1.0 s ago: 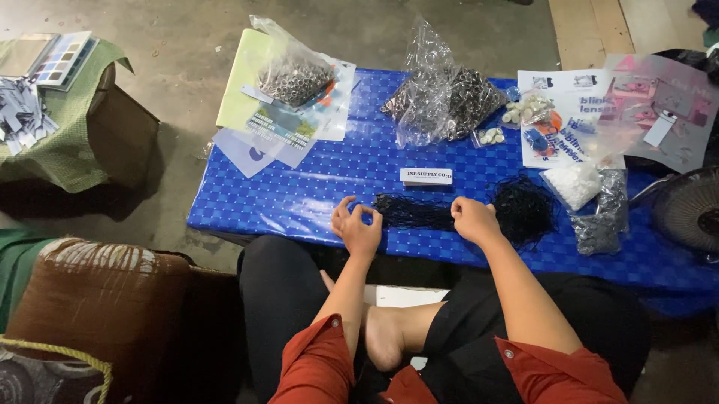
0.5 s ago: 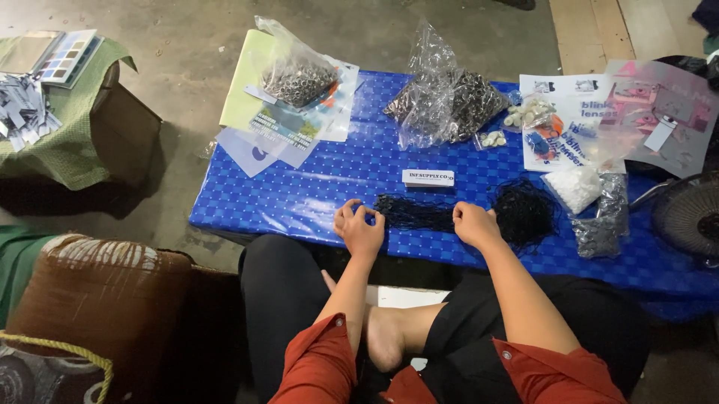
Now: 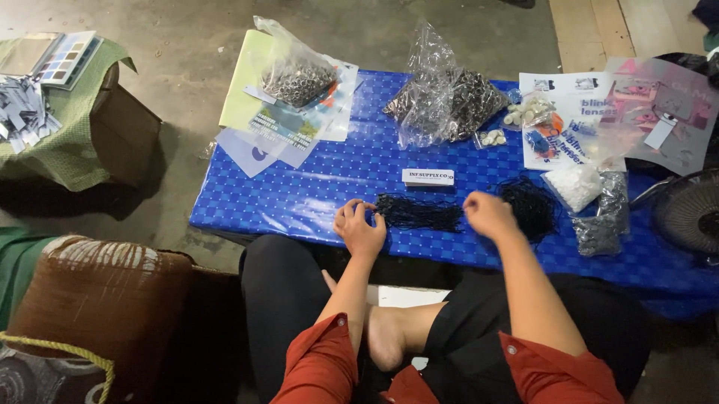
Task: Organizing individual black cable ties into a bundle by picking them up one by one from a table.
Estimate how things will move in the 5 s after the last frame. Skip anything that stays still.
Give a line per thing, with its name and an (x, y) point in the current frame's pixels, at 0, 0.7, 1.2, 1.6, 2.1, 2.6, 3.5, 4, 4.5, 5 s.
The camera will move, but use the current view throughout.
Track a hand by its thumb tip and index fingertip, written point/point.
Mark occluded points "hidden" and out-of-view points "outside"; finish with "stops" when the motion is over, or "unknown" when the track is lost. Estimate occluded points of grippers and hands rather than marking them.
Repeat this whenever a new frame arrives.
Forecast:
black cable tie: hidden (468, 212) (425, 230) (422, 229) (417, 214) hidden hidden hidden hidden hidden
black cable tie: hidden hidden hidden hidden hidden hidden (481, 215) (496, 196) (430, 188) (417, 202)
left hand: (377, 218)/(373, 214) (393, 223)/(395, 218) (423, 234)/(420, 225) (420, 237)/(415, 233) (387, 219)/(381, 222) (395, 218)/(390, 221) (405, 224)/(403, 223) (406, 200)/(402, 200) (426, 189)/(418, 190) (378, 204)/(373, 206)
right hand: (470, 208)/(465, 210) (471, 212)/(472, 216) (428, 226)/(428, 234) (424, 227)/(424, 234) (451, 212)/(451, 215) (484, 211)/(475, 211) (491, 210)/(489, 206) (509, 201)/(504, 193) (430, 192)/(421, 182) (458, 196)/(455, 202)

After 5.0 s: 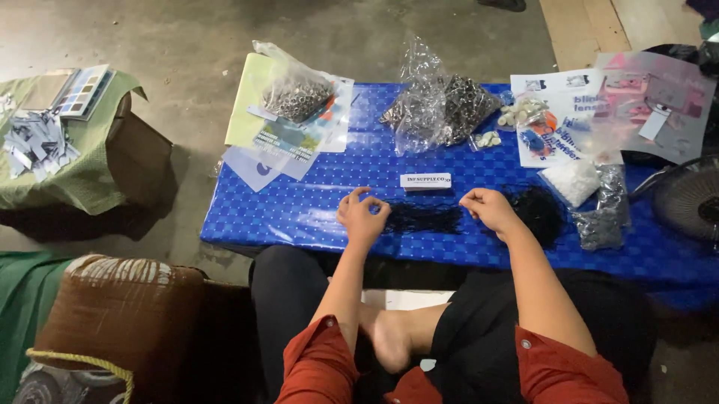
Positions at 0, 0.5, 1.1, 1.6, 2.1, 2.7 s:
black cable tie: hidden hidden (527, 196) (486, 233) (434, 223) (427, 222)
left hand: (385, 208)/(381, 211) (383, 216)/(380, 216) (381, 213)/(383, 209) (414, 230)/(422, 222) (430, 226)/(428, 216) (422, 225)/(419, 223)
right hand: (464, 199)/(460, 205) (462, 212)/(463, 218) (533, 190)/(529, 190) (489, 243)/(490, 239) (435, 217)/(439, 221) (431, 221)/(436, 226)

